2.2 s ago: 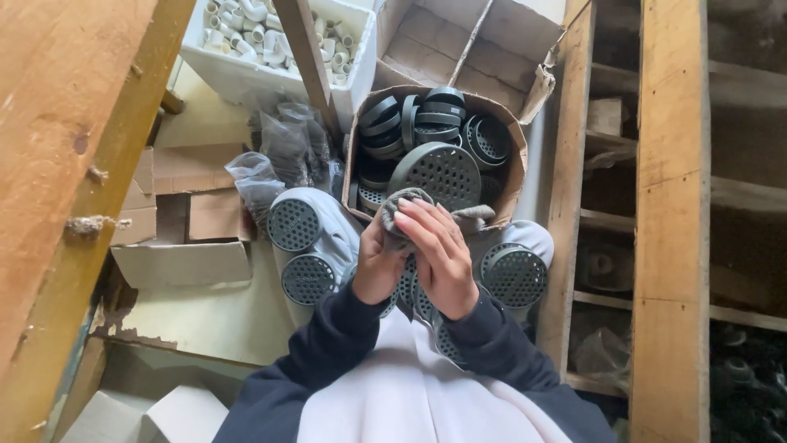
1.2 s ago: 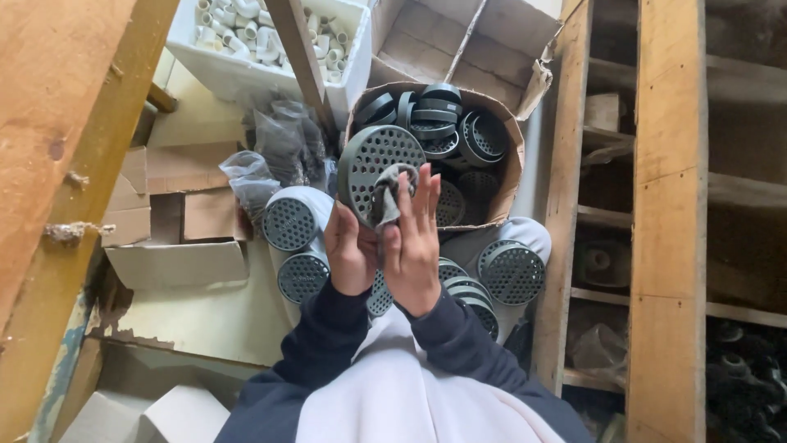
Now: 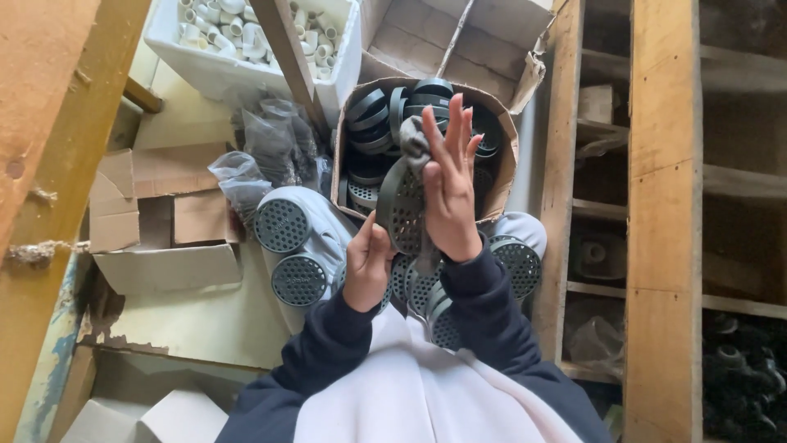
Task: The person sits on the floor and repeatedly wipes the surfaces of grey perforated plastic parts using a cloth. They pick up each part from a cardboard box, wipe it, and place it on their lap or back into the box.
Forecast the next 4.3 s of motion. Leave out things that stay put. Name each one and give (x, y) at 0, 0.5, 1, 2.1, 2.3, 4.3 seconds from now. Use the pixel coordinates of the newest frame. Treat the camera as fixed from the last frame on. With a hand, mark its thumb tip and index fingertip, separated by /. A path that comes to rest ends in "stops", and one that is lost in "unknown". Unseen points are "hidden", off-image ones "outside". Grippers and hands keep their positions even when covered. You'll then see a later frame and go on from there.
grey cloth: (418, 154) (510, 293) (531, 312) hidden hidden (406, 193)
grey perforated plastic disc: (403, 207) (490, 251) (535, 260) (503, 263) stops
grey perforated plastic disc: (442, 196) (442, 196) (442, 196) (442, 196) (435, 196) (404, 239)
left hand: (369, 237)/(387, 217) (451, 230)/(462, 210) (517, 247)/(521, 223) (427, 185)/(418, 177) (428, 186)/(417, 181) (430, 201)/(429, 187)
right hand: (431, 160)/(429, 111) (541, 242)/(532, 254) (554, 291)/(551, 281) (454, 184)/(464, 187) (454, 192)/(458, 193) (430, 254)/(400, 219)

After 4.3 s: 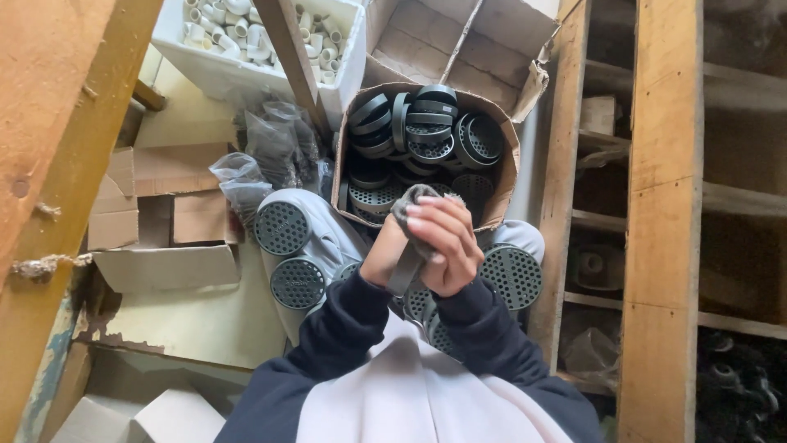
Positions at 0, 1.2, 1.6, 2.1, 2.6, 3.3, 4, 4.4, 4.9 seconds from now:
grey cloth: (416, 207) (407, 257) (411, 274) (466, 190) (463, 220) (416, 213) (466, 215) (420, 224) (418, 227)
grey perforated plastic disc: (412, 252) (400, 229) (389, 197) (414, 211) (419, 240) (419, 263) (434, 221) (406, 211) (409, 217)
left hand: (436, 211)/(435, 197) (409, 183)/(416, 176) (358, 157)/(364, 152) (391, 176)/(394, 171) (393, 271)/(428, 180) (400, 223)/(444, 217) (415, 244)/(430, 185) (377, 222)/(404, 166) (375, 217)/(394, 151)
right hand: (439, 270)/(408, 232) (422, 225)/(418, 197) (430, 235)/(432, 206) (474, 202)/(473, 169) (448, 201)/(456, 191) (426, 221)/(404, 225) (465, 212)/(471, 208) (416, 259)/(399, 244) (406, 272)/(433, 184)

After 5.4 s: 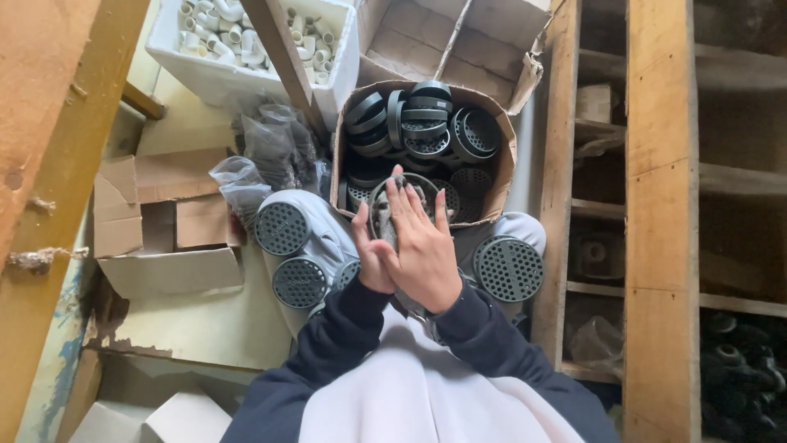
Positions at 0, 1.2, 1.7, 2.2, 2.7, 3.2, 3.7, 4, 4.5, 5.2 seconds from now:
grey cloth: (391, 219) (412, 254) (453, 197) (388, 192) (389, 208) (430, 240) (423, 267) (537, 306) (527, 319) (529, 214)
grey perforated plastic disc: (405, 213) (394, 210) (401, 200) (407, 201) (418, 204) (416, 230) (439, 199) (506, 264) (528, 263) (506, 267)
left hand: (348, 210)/(370, 168) (371, 199)/(376, 168) (392, 220)/(387, 188) (354, 205)/(396, 190) (355, 240)/(380, 231) (390, 262)/(403, 281) (399, 226)/(406, 185) (467, 248)/(475, 225) (508, 260)/(511, 233) (427, 179)/(424, 168)
right hand: (364, 257)/(391, 187) (393, 247)/(403, 243) (451, 223)/(446, 178) (384, 224)/(379, 171) (380, 248)/(374, 202) (453, 176)/(413, 181) (447, 239)/(452, 223) (550, 293)/(545, 288) (540, 301)/(547, 296) (523, 171)/(521, 166)

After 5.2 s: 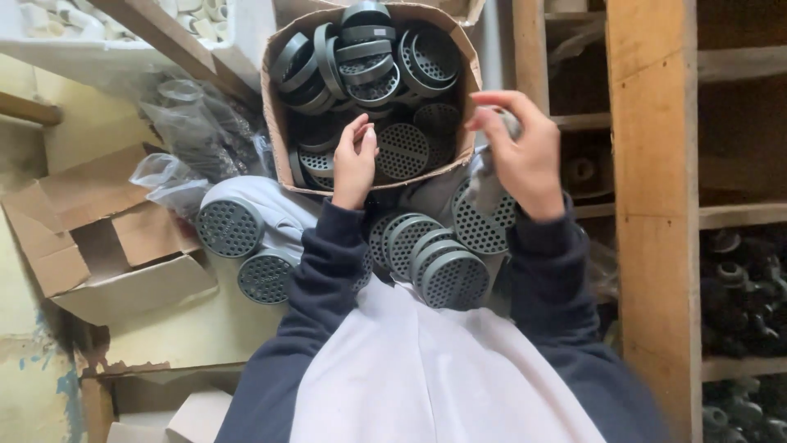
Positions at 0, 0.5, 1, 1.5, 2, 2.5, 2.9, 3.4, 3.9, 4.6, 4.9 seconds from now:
grey cloth: (491, 166) (432, 165) (430, 156) (353, 200) (357, 236) (353, 194) (407, 199) (372, 230) (359, 236) (297, 263) (334, 206)
grey perforated plastic disc: (401, 151) (398, 150) (377, 167) (345, 243) (349, 250) (356, 236) (354, 232) (334, 221) (293, 196) (303, 217) (318, 231)
left hand: (375, 134)/(370, 119) (385, 130)/(377, 139) (368, 152)/(360, 129) (361, 249)/(364, 241) (377, 249)/(374, 253) (369, 259)/(365, 266) (351, 309)/(345, 247) (328, 249)/(309, 247) (234, 227)/(260, 146) (258, 272)/(278, 161) (267, 276)/(283, 165)
right hand: (476, 115)/(473, 107) (409, 146)/(422, 143) (400, 133)/(381, 120) (354, 263)/(321, 229) (343, 277)/(309, 244) (391, 167)/(339, 171) (412, 202)/(387, 164) (387, 225)/(373, 180) (338, 249)/(321, 246) (297, 273)/(293, 268) (341, 202)/(330, 205)

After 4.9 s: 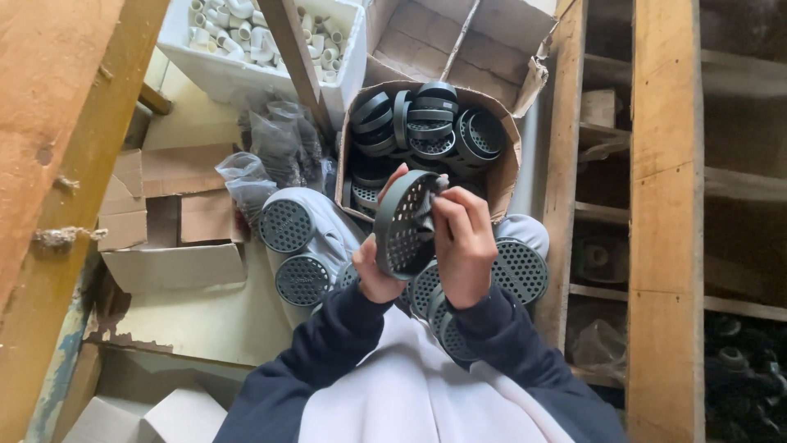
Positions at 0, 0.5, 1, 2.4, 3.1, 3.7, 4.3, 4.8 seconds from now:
grey cloth: (429, 206) (425, 220) (427, 239) (493, 234) (442, 164) (395, 230) (399, 211) (393, 203)
grey perforated plastic disc: (408, 224) (397, 220) (403, 224) (447, 240) (411, 213) (422, 192) (405, 209) (407, 205)
left hand: (364, 247)/(394, 169) (364, 238)/(399, 160) (360, 244)/(404, 170) (425, 256)/(417, 258) (377, 248)/(411, 219) (348, 276)/(338, 237) (369, 214)/(406, 217) (366, 232)/(390, 221)
right hand: (435, 204)/(428, 203) (422, 235)/(419, 239) (403, 259)/(399, 267) (503, 207)/(491, 219) (437, 238)/(443, 157) (353, 308)/(345, 223) (405, 204)/(411, 152) (383, 235)/(398, 159)

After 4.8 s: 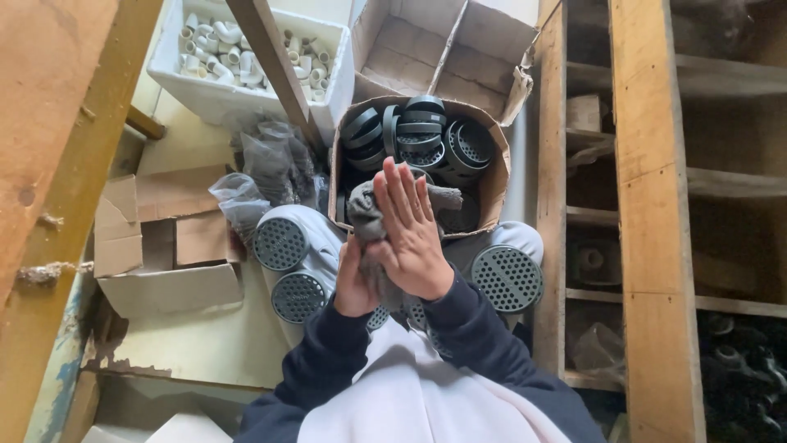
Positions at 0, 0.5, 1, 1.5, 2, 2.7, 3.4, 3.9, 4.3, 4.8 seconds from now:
grey cloth: (379, 215) (387, 238) (403, 234) (404, 225) (401, 250) (399, 235) (376, 246) (544, 282) (550, 322) (573, 310)
grey perforated plastic disc: (396, 215) (400, 210) (387, 225) (394, 233) (392, 211) (375, 227) (352, 242) (499, 252) (521, 288) (491, 285)
left hand: (357, 244)/(380, 231) (356, 237)/(393, 226) (370, 254)/(388, 265) (368, 263)/(390, 278) (373, 252)/(382, 218) (319, 207)/(339, 186) (312, 240)/(323, 197) (464, 248)/(466, 213) (505, 286)/(495, 260) (448, 225)/(442, 210)
right hand: (369, 247)/(382, 171) (385, 249)/(385, 198) (409, 218)/(419, 169) (425, 202)/(412, 144) (407, 248)/(425, 202) (385, 258)/(393, 237) (359, 287)/(364, 225) (539, 273)/(532, 272) (552, 302)/(548, 317) (605, 283)/(595, 288)

